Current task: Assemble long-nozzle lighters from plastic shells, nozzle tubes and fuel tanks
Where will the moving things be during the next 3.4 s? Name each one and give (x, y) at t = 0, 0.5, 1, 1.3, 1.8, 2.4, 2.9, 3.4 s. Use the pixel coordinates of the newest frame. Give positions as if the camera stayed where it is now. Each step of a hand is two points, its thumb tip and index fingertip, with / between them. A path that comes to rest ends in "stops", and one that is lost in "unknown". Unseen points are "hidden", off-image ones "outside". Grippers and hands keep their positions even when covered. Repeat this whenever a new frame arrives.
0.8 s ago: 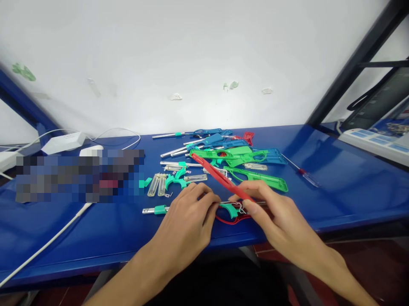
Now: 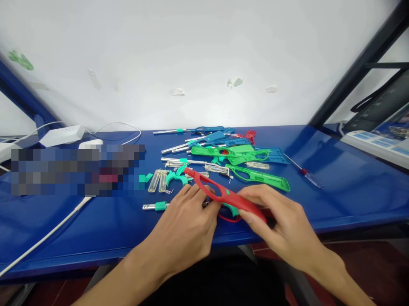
red plastic shell half: (227, 196) (248, 185) (250, 206) (246, 209) (245, 209) (244, 209) (245, 208) (240, 220)
red long-nozzle lighter: (225, 212) (226, 210) (221, 211) (220, 211) (220, 212) (218, 209) (217, 205) (219, 215)
left hand: (214, 208)/(223, 208) (215, 216)/(222, 204) (204, 209)/(215, 192) (202, 208)/(213, 204) (203, 209)/(213, 205) (197, 211)/(212, 208) (209, 209)/(219, 196) (201, 220)/(221, 211)
right hand: (242, 212)/(237, 201) (266, 199)/(262, 183) (269, 213)/(261, 195) (264, 217)/(257, 200) (263, 214)/(253, 198) (268, 212)/(252, 197) (262, 212)/(255, 196) (253, 224)/(241, 210)

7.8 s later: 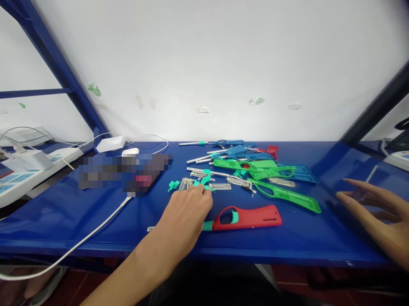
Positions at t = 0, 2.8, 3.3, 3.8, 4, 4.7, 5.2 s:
red and purple handled screwdriver: (366, 189) hidden hidden (383, 246) (405, 250) (391, 244) (340, 215)
left hand: (194, 207)/(206, 211) (247, 192)/(245, 204) (280, 228)/(272, 234) (297, 219)/(301, 228) (292, 213)/(291, 224) (300, 219)/(295, 229) (289, 213)/(294, 220)

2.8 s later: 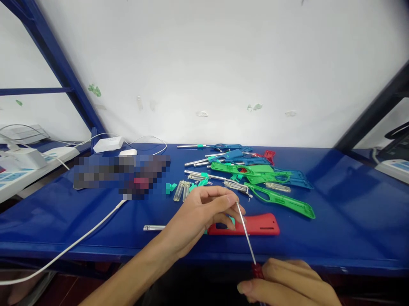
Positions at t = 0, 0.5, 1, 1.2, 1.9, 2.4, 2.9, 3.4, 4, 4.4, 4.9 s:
red long-nozzle lighter: (214, 227) (214, 227) (214, 227) (214, 227) (214, 227) (214, 228) (209, 226) (209, 226) (209, 227) (210, 227) (189, 227)
red and purple handled screwdriver: hidden hidden (373, 253) (394, 258) (380, 252) (332, 223) (311, 213) (295, 202) (287, 200) (288, 196) (256, 192)
left hand: (243, 198)/(241, 210) (274, 234)/(266, 241) (291, 226)/(295, 235) (286, 220)/(285, 231) (293, 226)/(289, 236) (284, 220)/(288, 227) (273, 216)/(280, 224) (263, 223)/(280, 224) (269, 223)/(276, 226) (270, 217)/(274, 225) (238, 215)/(241, 220)

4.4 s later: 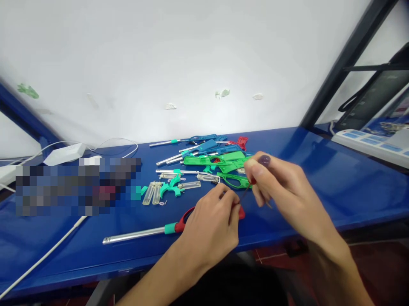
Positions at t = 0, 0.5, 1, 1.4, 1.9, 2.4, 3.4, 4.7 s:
red long-nozzle lighter: (181, 225) (165, 226) (168, 226) (166, 226) (165, 228) (160, 229) (157, 228) (155, 227)
red and purple handled screwdriver: (251, 181) (212, 186) (205, 190) (202, 192) (202, 192) (209, 186) (213, 179) (216, 182)
left hand: (235, 204)/(239, 211) (206, 208)/(210, 212) (210, 209)/(210, 210) (209, 209)/(210, 207) (207, 207)/(212, 208) (203, 219)/(214, 197) (210, 201)/(213, 200) (207, 197)/(216, 202)
right hand: (250, 163)/(252, 185) (215, 180)/(201, 167) (207, 181)/(197, 174) (211, 185)/(198, 175) (204, 179)/(198, 183) (209, 174)/(204, 175) (206, 169)/(211, 169) (206, 165)/(209, 174)

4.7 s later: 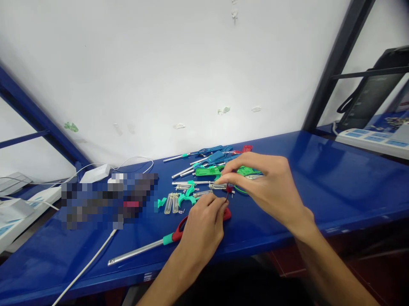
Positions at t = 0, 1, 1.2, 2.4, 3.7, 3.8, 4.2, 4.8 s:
left hand: (223, 202)/(231, 207) (223, 202)/(231, 206) (223, 202)/(230, 203) (223, 203)/(231, 203) (231, 207)/(232, 210) (229, 206)/(231, 211) stops
right hand: (220, 174)/(223, 180) (229, 177)/(215, 178) (221, 179)/(228, 177) (216, 178)/(222, 175) unknown

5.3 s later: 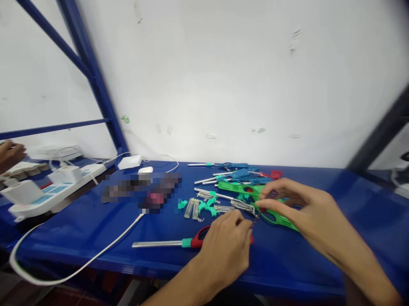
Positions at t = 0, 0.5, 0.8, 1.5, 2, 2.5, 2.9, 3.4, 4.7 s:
red long-nozzle lighter: (197, 241) (197, 238) (203, 241) (206, 251) (394, 202) (365, 212) (366, 215) stops
red and purple handled screwdriver: (262, 209) (377, 211) (345, 217) stops
green plastic shell half: (283, 220) (283, 220) (283, 220) (283, 220) (283, 220) (283, 220) (283, 220) (287, 219) (280, 252)
left hand: (248, 230)/(252, 235) (243, 224)/(251, 224) (222, 208)/(224, 199) (226, 242)/(236, 239) (226, 210)/(228, 202) (201, 198)/(203, 200) (196, 196)/(196, 192) (194, 200)/(192, 204) (239, 245)/(245, 239)
right hand: (257, 200)/(262, 199) (394, 214)/(396, 213) (362, 230)/(348, 225) (240, 255)/(230, 220) (408, 228)/(408, 229) (374, 220)/(377, 209) (295, 217)/(289, 206) (289, 221)/(287, 214) (278, 255)/(267, 242)

